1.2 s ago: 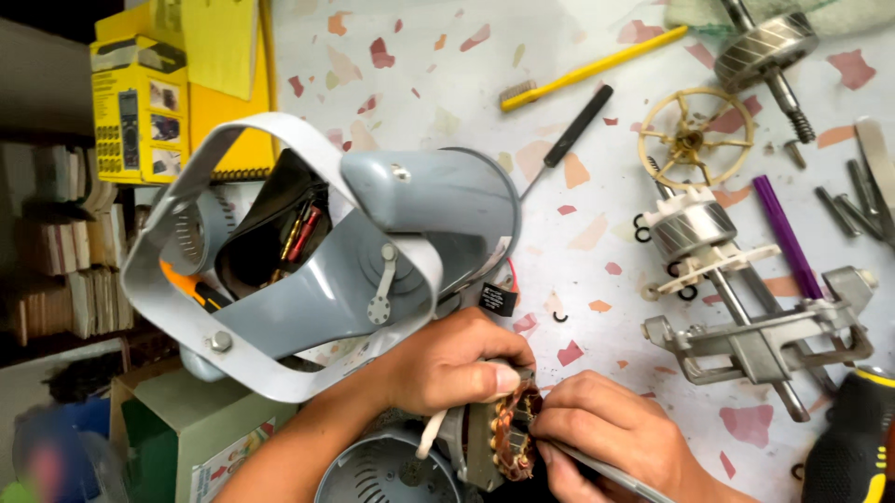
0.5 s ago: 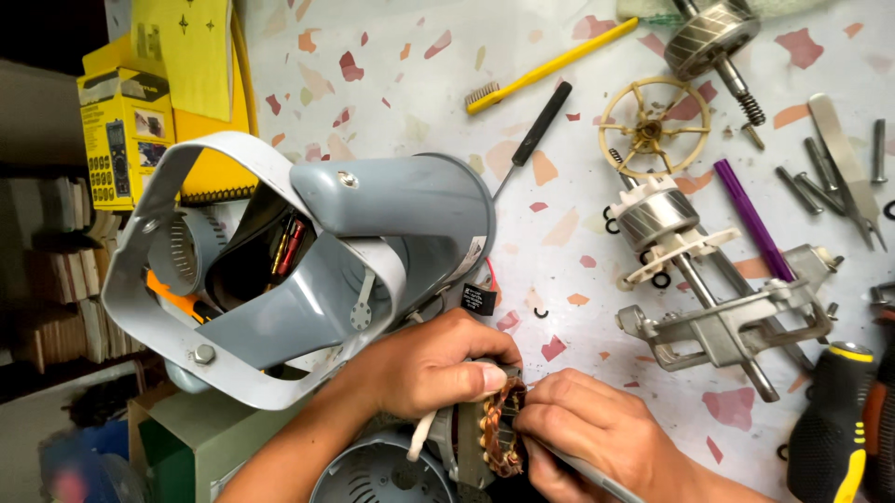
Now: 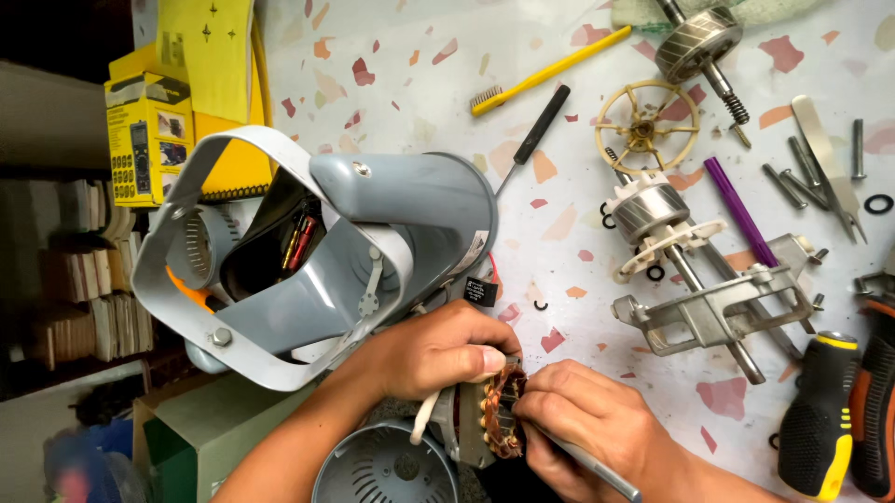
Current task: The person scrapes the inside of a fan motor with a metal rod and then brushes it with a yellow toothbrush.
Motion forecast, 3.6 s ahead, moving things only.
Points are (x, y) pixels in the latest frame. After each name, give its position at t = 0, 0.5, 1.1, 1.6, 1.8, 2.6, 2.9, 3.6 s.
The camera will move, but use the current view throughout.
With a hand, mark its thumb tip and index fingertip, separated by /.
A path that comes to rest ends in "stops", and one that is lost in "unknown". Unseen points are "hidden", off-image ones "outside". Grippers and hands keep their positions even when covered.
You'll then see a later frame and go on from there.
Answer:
metal rod: (582, 458) (578, 459) (587, 437) (581, 437) (578, 448) (594, 455) (603, 384) (632, 365)
fan motor stator with copper coils: (487, 415) (486, 415) (485, 414) (485, 416) (484, 416) (486, 412) (487, 407) (483, 383)
left hand: (498, 360)/(503, 377) (494, 360)/(508, 373) (493, 358)/(510, 370) (494, 362)/(509, 372) (493, 361)/(507, 372) (491, 358)/(508, 373) (483, 351)/(515, 351) (468, 333)/(508, 341)
right hand: (523, 416)/(515, 412) (523, 420)/(513, 411) (523, 417)/(514, 407) (519, 419)/(511, 409) (520, 417)/(512, 411) (530, 428)/(521, 409) (575, 407)/(586, 394) (657, 469)/(679, 445)

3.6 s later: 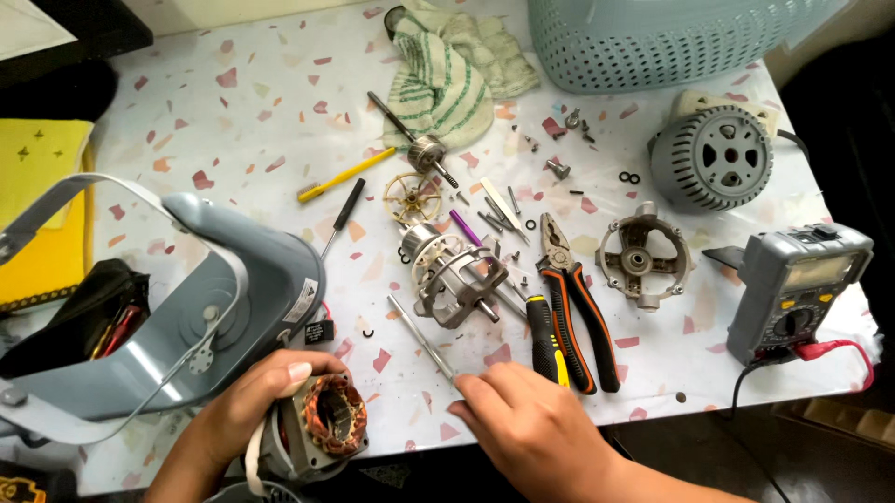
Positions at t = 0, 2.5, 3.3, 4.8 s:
metal rod: (425, 342) (406, 311) stops
yellow toothbrush: (347, 175) hidden (375, 380) (362, 381)
fan motor stator with copper coils: (323, 421) (315, 416) (316, 413) (304, 412)
left hand: (304, 369)/(344, 381) (302, 376)/(336, 383) (300, 359)/(345, 382) (284, 360)/(338, 387)

